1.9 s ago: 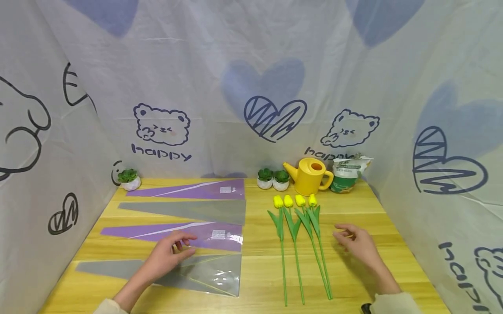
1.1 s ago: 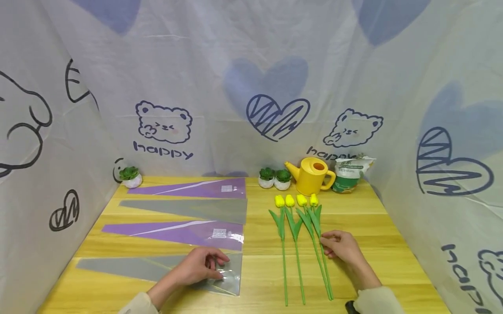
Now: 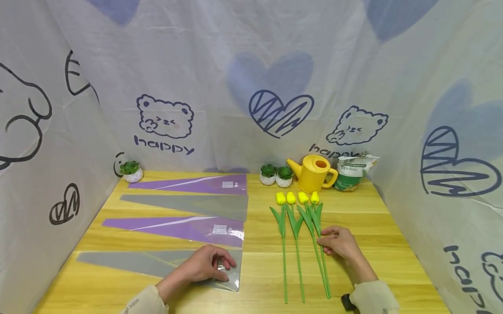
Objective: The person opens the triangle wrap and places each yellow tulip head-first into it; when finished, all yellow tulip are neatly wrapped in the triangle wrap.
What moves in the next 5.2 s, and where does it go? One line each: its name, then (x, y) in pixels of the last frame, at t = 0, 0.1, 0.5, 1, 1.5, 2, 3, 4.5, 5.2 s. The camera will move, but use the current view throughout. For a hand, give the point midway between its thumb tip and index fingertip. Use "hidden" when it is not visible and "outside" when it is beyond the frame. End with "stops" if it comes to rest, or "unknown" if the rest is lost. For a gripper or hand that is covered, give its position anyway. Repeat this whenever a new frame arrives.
yellow tulip: (321, 240) (321, 240) (321, 240) (321, 240) (322, 240) (326, 230) (327, 221) (276, 247) (264, 246)
left hand: (231, 268) (233, 267) (233, 266) (232, 265) (229, 257) (228, 254) (228, 254) (229, 252) (234, 251)
right hand: (314, 233) (314, 233) (314, 233) (314, 234) (315, 235) (320, 226) (314, 223) (260, 246) (251, 246)

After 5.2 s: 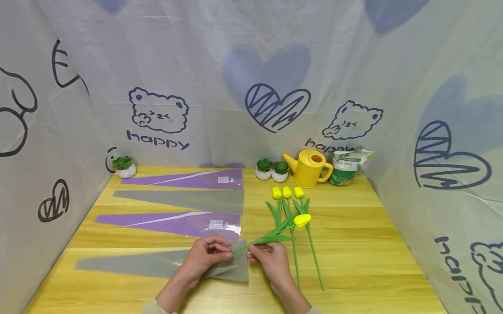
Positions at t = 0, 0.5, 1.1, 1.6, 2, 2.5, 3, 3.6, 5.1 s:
yellow tulip: (261, 241) (253, 244) (251, 245) (247, 256) (245, 257) (245, 256) (245, 256) (245, 256) (223, 255)
left hand: (231, 246) (233, 245) (234, 244) (233, 245) (233, 246) (233, 246) (233, 246) (233, 246) (242, 246)
right hand: (248, 241) (240, 245) (239, 245) (261, 240) (282, 225) (277, 232) (274, 240) (276, 241) (256, 244)

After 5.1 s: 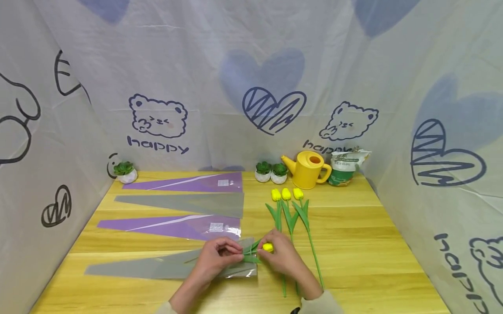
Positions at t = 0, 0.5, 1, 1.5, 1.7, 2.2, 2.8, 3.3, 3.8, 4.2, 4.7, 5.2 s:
yellow tulip: (223, 257) (220, 257) (219, 258) (218, 257) (218, 257) (215, 257) (210, 258) (209, 258) (212, 256) (213, 255) (211, 259) (208, 260)
left hand: (241, 248) (242, 247) (241, 247) (241, 247) (241, 248) (241, 246) (244, 245) (244, 245) (229, 246) (232, 247) stops

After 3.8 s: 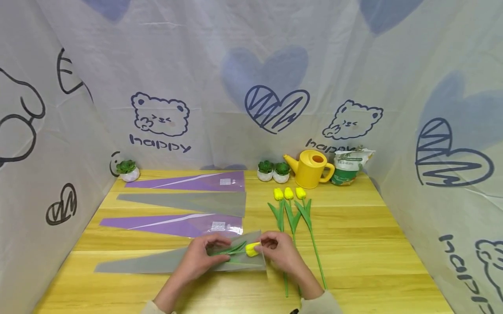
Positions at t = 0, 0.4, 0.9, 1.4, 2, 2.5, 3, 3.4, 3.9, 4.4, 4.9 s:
gray triangular flower wrap: (178, 261) (178, 260) (177, 266) (178, 266) (177, 265) (177, 265) (176, 265) (176, 265) (191, 263) stops
yellow tulip: (214, 255) (215, 254) (213, 258) (210, 259) (207, 259) stops
left hand: (231, 245) (234, 247) (234, 248) (235, 246) (235, 245) (233, 248) (234, 249) (234, 247) (226, 221) stops
right hand: (253, 242) (254, 240) (254, 240) (252, 242) (250, 245) (256, 237) (253, 245) (257, 241) (303, 222) (306, 228) (305, 231)

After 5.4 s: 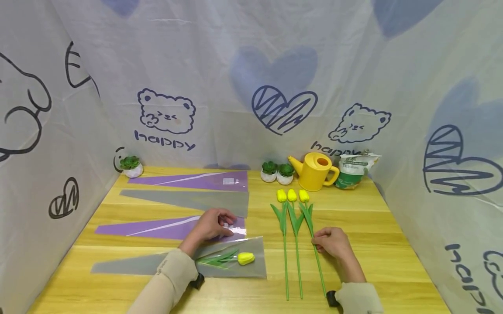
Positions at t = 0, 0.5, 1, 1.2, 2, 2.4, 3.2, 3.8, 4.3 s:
yellow tulip: (314, 238) (314, 239) (314, 239) (315, 239) (315, 239) (315, 238) (322, 223) (328, 214) (315, 209)
left hand: (234, 223) (234, 223) (233, 222) (233, 222) (232, 218) (230, 212) stops
right hand: (309, 235) (310, 236) (310, 237) (310, 236) (310, 236) (310, 235) (318, 219) (315, 214) (302, 209)

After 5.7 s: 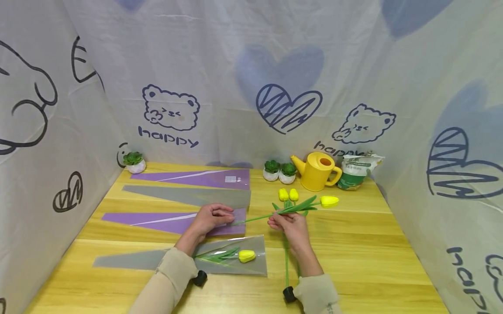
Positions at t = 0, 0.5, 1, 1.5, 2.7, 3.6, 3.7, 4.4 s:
yellow tulip: (279, 213) (272, 215) (264, 215) (260, 214) (262, 222) stops
right hand: (270, 211) (262, 213) (255, 214) (252, 213) (283, 206) (292, 219) stops

